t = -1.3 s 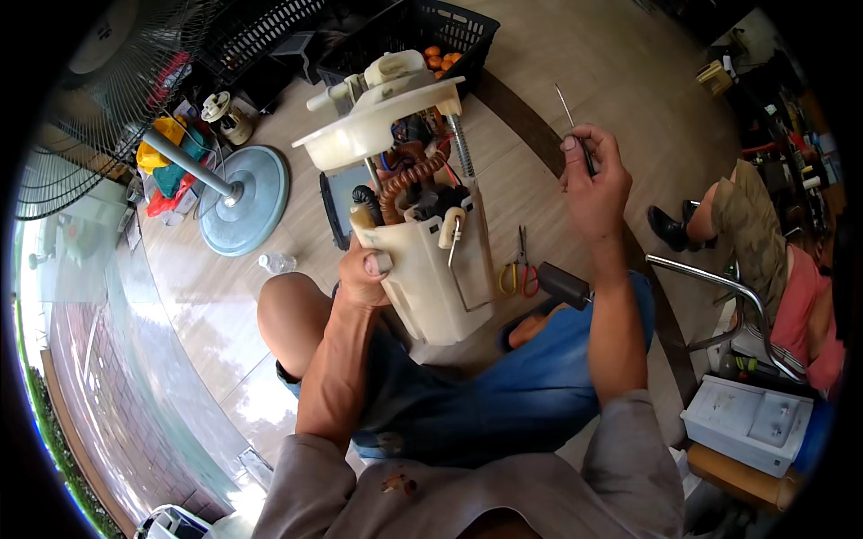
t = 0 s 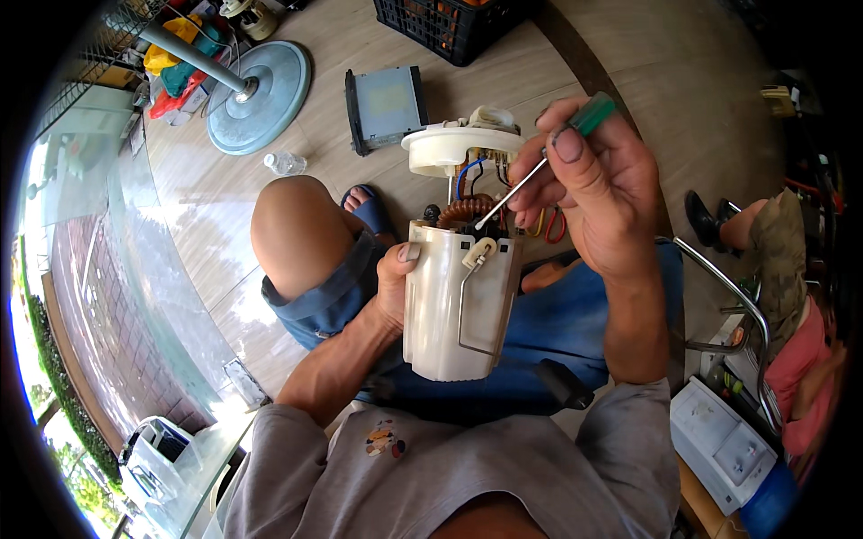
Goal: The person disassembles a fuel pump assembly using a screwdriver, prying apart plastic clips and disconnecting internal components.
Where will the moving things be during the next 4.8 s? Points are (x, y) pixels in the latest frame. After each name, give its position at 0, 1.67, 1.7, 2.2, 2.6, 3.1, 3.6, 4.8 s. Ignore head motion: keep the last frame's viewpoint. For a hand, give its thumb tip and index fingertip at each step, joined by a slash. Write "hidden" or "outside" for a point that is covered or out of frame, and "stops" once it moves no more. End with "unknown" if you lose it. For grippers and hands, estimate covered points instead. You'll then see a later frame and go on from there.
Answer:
white plastic fuel pump assembly: (461, 256) (454, 264) (454, 264) (453, 259) (450, 256) (442, 253) (440, 251) (426, 244)
green-handled screwdriver: (547, 158) (519, 173) (518, 173) (508, 163) (498, 161) (491, 157) (495, 153) (529, 143)
left hand: (406, 250)/(474, 223) (408, 271)/(466, 225) (408, 270)/(467, 230) (406, 251)/(463, 240) (404, 250)/(462, 242) (394, 244)/(454, 239) (393, 238)/(451, 238) (361, 244)/(441, 218)
right hand: (570, 134)/(541, 124) (505, 174)/(503, 143) (503, 176)/(502, 146) (487, 168)/(491, 114) (477, 162)/(496, 88) (470, 157)/(490, 87) (474, 158)/(507, 77) (520, 139)/(564, 56)

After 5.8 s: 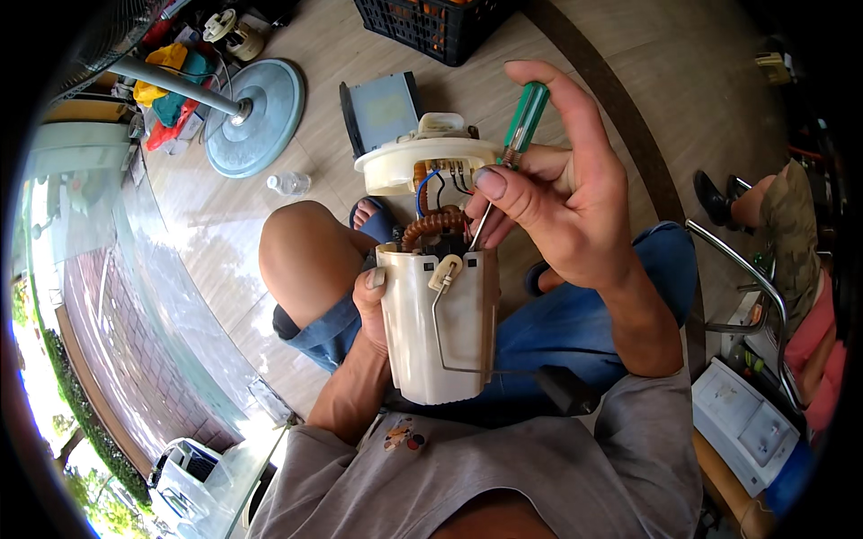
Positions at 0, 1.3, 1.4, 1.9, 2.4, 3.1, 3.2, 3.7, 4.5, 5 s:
white plastic fuel pump assembly: (436, 267) (441, 269) (446, 270) (454, 286) (449, 281) (439, 269) (438, 268) (432, 264) (442, 266) (446, 265)
green-handled screwdriver: (507, 163) (510, 191) (518, 193) (512, 197) (529, 207) (528, 249) (530, 263) (546, 285) (528, 161) (511, 166)
left hand: (354, 271)/(439, 215) (372, 272)/(438, 239) (376, 278)/(446, 239) (401, 307)/(462, 232) (396, 302)/(452, 234) (370, 286)/(441, 243) (374, 287)/(441, 241) (386, 300)/(435, 214) (379, 287)/(442, 225) (385, 279)/(450, 227)
right hand: (488, 174)/(513, 65) (486, 209)/(514, 86) (489, 209)/(525, 79) (488, 221)/(491, 100) (501, 208)/(558, 96) (493, 264)/(537, 196) (511, 292)/(532, 208) (524, 324)/(506, 252) (520, 157)/(572, 58) (496, 168)/(545, 64)

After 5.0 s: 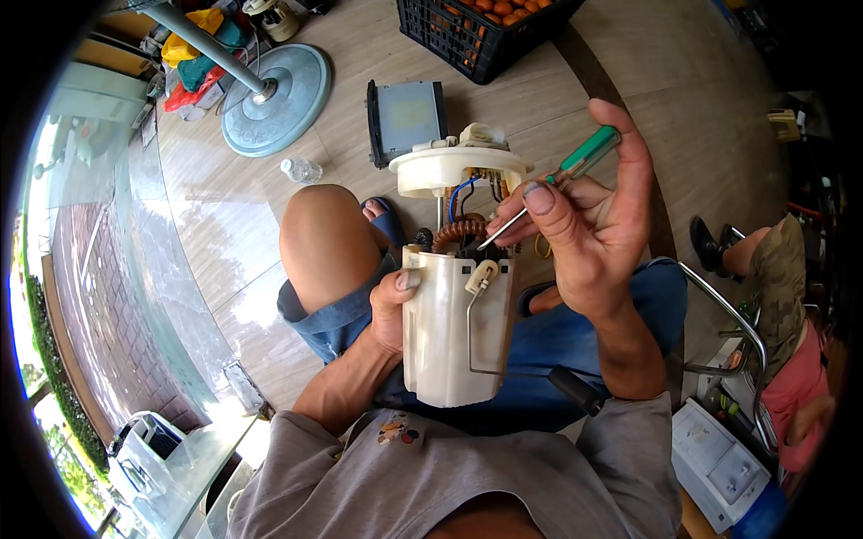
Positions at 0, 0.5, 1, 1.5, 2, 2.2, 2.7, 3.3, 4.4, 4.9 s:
white plastic fuel pump assembly: (458, 271) (462, 278) (465, 280) (465, 287) (462, 291) (460, 286) (458, 278) (459, 275) (464, 289) (459, 284)
green-handled screwdriver: (549, 185) (531, 189) (532, 191) (531, 202) (539, 213) (536, 209) (545, 216) (546, 242) (543, 222) (552, 228)
left hand: (402, 275)/(464, 236) (415, 283)/(473, 248) (429, 295)/(481, 236) (434, 309)/(473, 224) (428, 311)/(472, 233) (429, 300)/(478, 232) (426, 291)/(477, 236) (421, 283)/(464, 245) (432, 306)/(478, 238) (424, 297)/(468, 232)
right hand: (540, 183)/(590, 100) (523, 185)/(551, 101) (519, 192)/(536, 105) (510, 220)/(534, 114) (514, 227)/(554, 123) (513, 224)/(558, 121) (522, 226)/(584, 129) (526, 235)/(618, 150) (514, 240)/(556, 140) (523, 240)/(577, 170)

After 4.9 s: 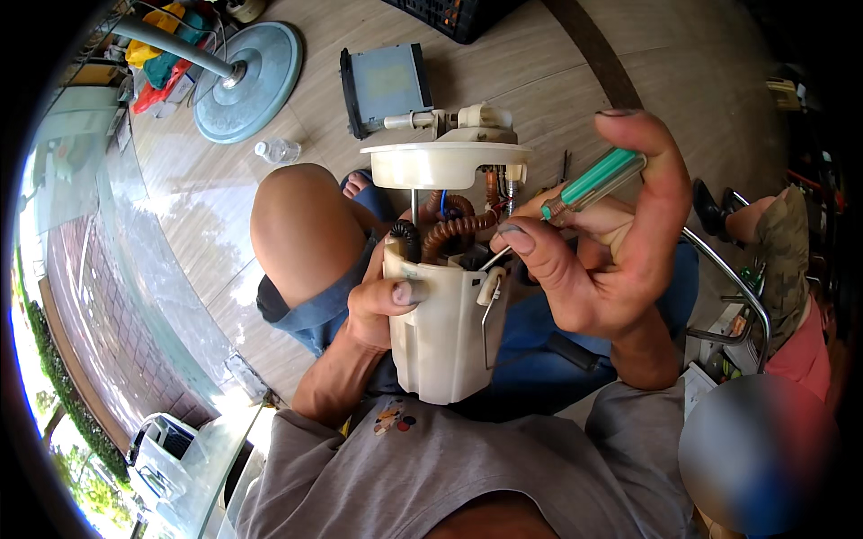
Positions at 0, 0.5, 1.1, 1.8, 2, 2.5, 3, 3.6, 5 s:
white plastic fuel pump assembly: (445, 269) (444, 256) (426, 264) (451, 290) (468, 332) (495, 362) (512, 292) (494, 297) (501, 301)
green-handled screwdriver: (550, 210) (536, 285) (566, 168) (550, 190) (554, 266) (608, 351) (615, 259) (568, 253) (578, 268)
left hand: (404, 291)/(454, 206) (407, 277)/(447, 219) (354, 289)/(448, 197) (376, 322)/(475, 219) (419, 359)/(488, 279) (463, 397)/(509, 284) (495, 311)/(514, 225) (486, 326)/(484, 248) (501, 304)/(503, 286)
right hand: (515, 224)/(581, 139) (491, 269)/(522, 253) (557, 178)/(598, 57) (525, 207)/(538, 74) (526, 275)/(560, 158) (595, 361)/(676, 269) (605, 253)/(669, 191) (544, 251)/(596, 176) (595, 257)/(611, 201)

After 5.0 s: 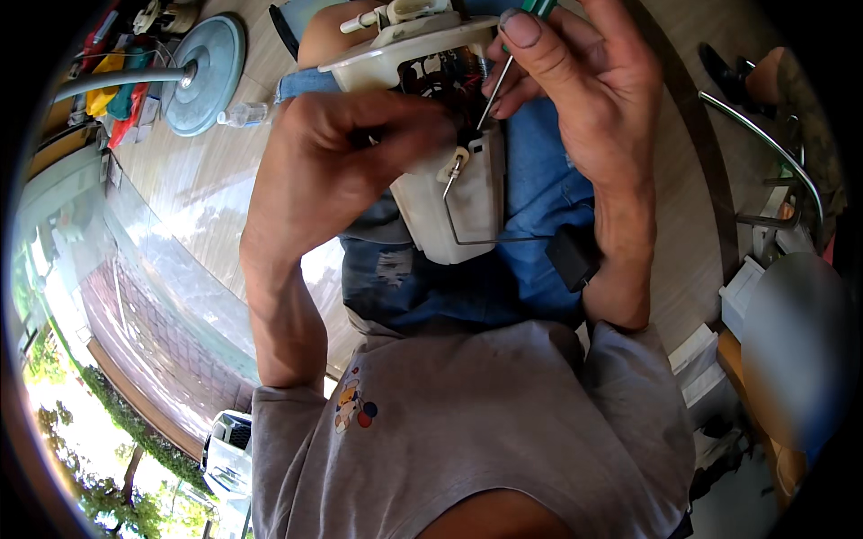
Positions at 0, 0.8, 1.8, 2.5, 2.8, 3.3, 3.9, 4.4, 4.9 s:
white plastic fuel pump assembly: (440, 135) (441, 142) (452, 142) (459, 145) (458, 145) (456, 145) (457, 147) stops
green-handled screwdriver: (515, 51) (563, 167) (522, 194) (530, 201) (518, 192) (515, 197) (516, 197) (520, 198) (520, 203)
left hand: (438, 135)/(438, 116) (447, 139)/(444, 116) (467, 203)/(417, 147) (472, 204)/(423, 156) (468, 202)/(422, 157) (469, 198)/(420, 156) (478, 195)/(418, 162) (476, 191)/(421, 160) (459, 180)/(422, 175)
right hand: (516, 17)/outside (567, 170)/(577, 149) (534, 219)/(512, 178) (530, 232)/(526, 189) (524, 229)/(516, 178) (532, 223)/(511, 181) (534, 230)/(511, 177) (534, 232)/(511, 179) (537, 238)/(509, 186)

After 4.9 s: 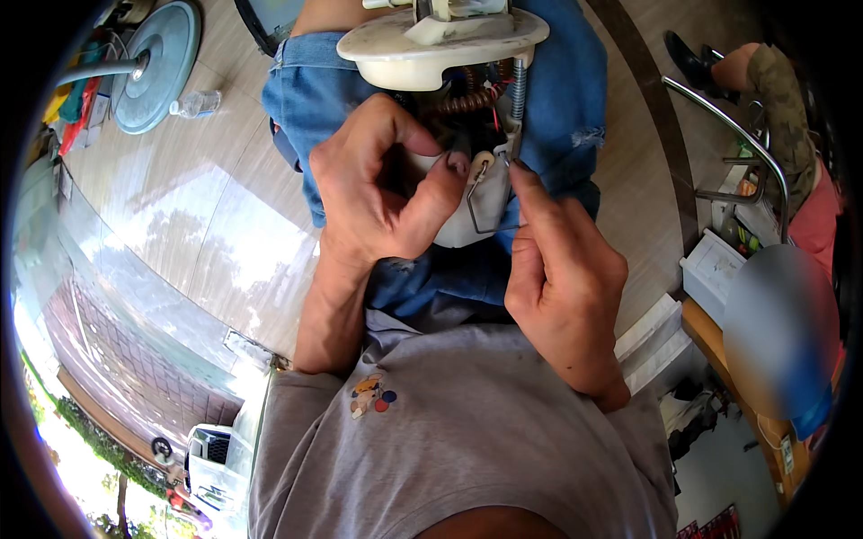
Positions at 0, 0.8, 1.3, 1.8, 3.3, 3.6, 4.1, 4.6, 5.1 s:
green-handled screwdriver: (523, 186) (515, 190) (511, 184) (515, 178) (495, 206) (492, 204) stops
left hand: (459, 161)/(418, 156) (436, 150)/(404, 167) (430, 145)/(403, 165) (425, 135)/(407, 150) (479, 211)/(442, 147) (475, 204)/(437, 146) (479, 198)/(432, 145) (475, 193)/(428, 143) (470, 200)/(426, 145)
right hand: (538, 221)/(515, 168) (524, 225)/(508, 169) (521, 218)/(502, 161) (529, 209)/(509, 156) (508, 252)/(482, 190) (508, 243)/(487, 184) (504, 232)/(484, 178) (493, 224)/(479, 172) (487, 237)/(481, 174)

